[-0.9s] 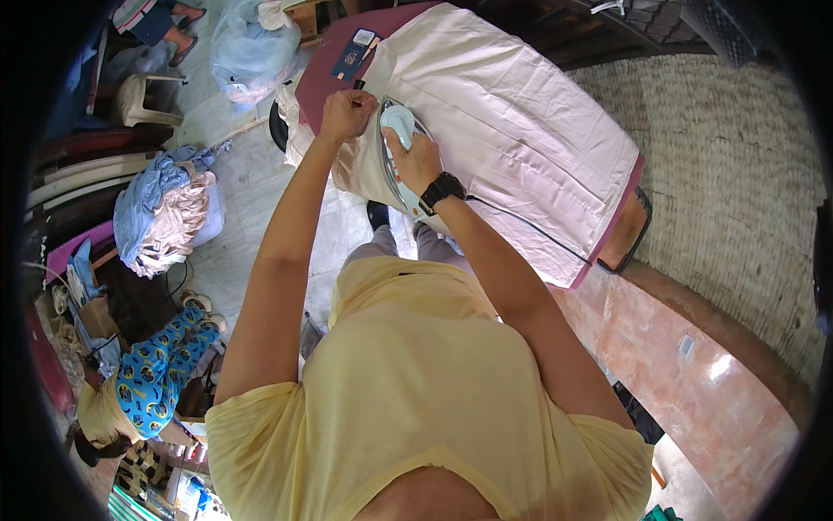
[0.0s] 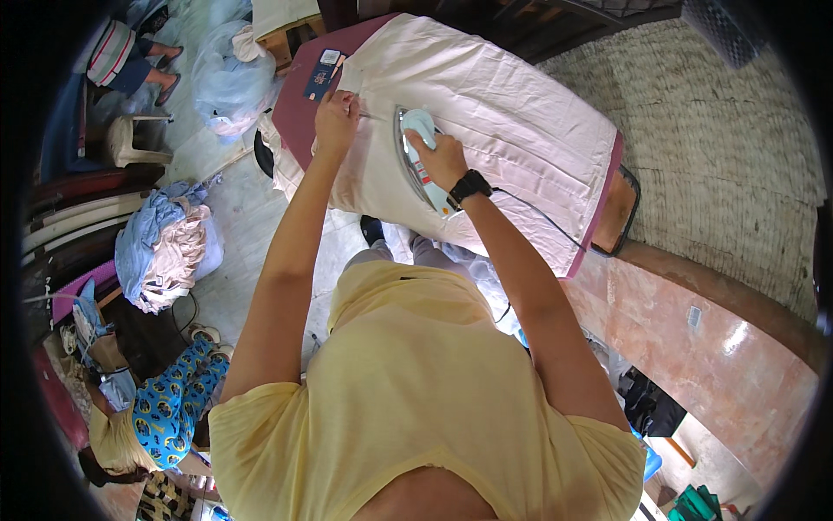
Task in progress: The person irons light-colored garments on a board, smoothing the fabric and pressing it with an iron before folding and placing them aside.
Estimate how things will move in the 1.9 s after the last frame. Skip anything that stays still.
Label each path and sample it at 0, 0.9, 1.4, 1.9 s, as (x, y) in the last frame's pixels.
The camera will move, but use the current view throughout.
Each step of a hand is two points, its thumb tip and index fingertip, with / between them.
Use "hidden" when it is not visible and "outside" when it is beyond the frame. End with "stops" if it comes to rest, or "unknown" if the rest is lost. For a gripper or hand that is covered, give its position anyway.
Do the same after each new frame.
light blue and white steam iron: (426, 159) (564, 199) (543, 178) (516, 167)
left hand: (355, 103)/(351, 99) (372, 106)/(351, 103) (359, 101)/(347, 103) (356, 102)/(344, 106)
right hand: (407, 135)/(421, 153) (573, 179)/(572, 203) (534, 188)/(549, 172) (503, 184)/(523, 167)

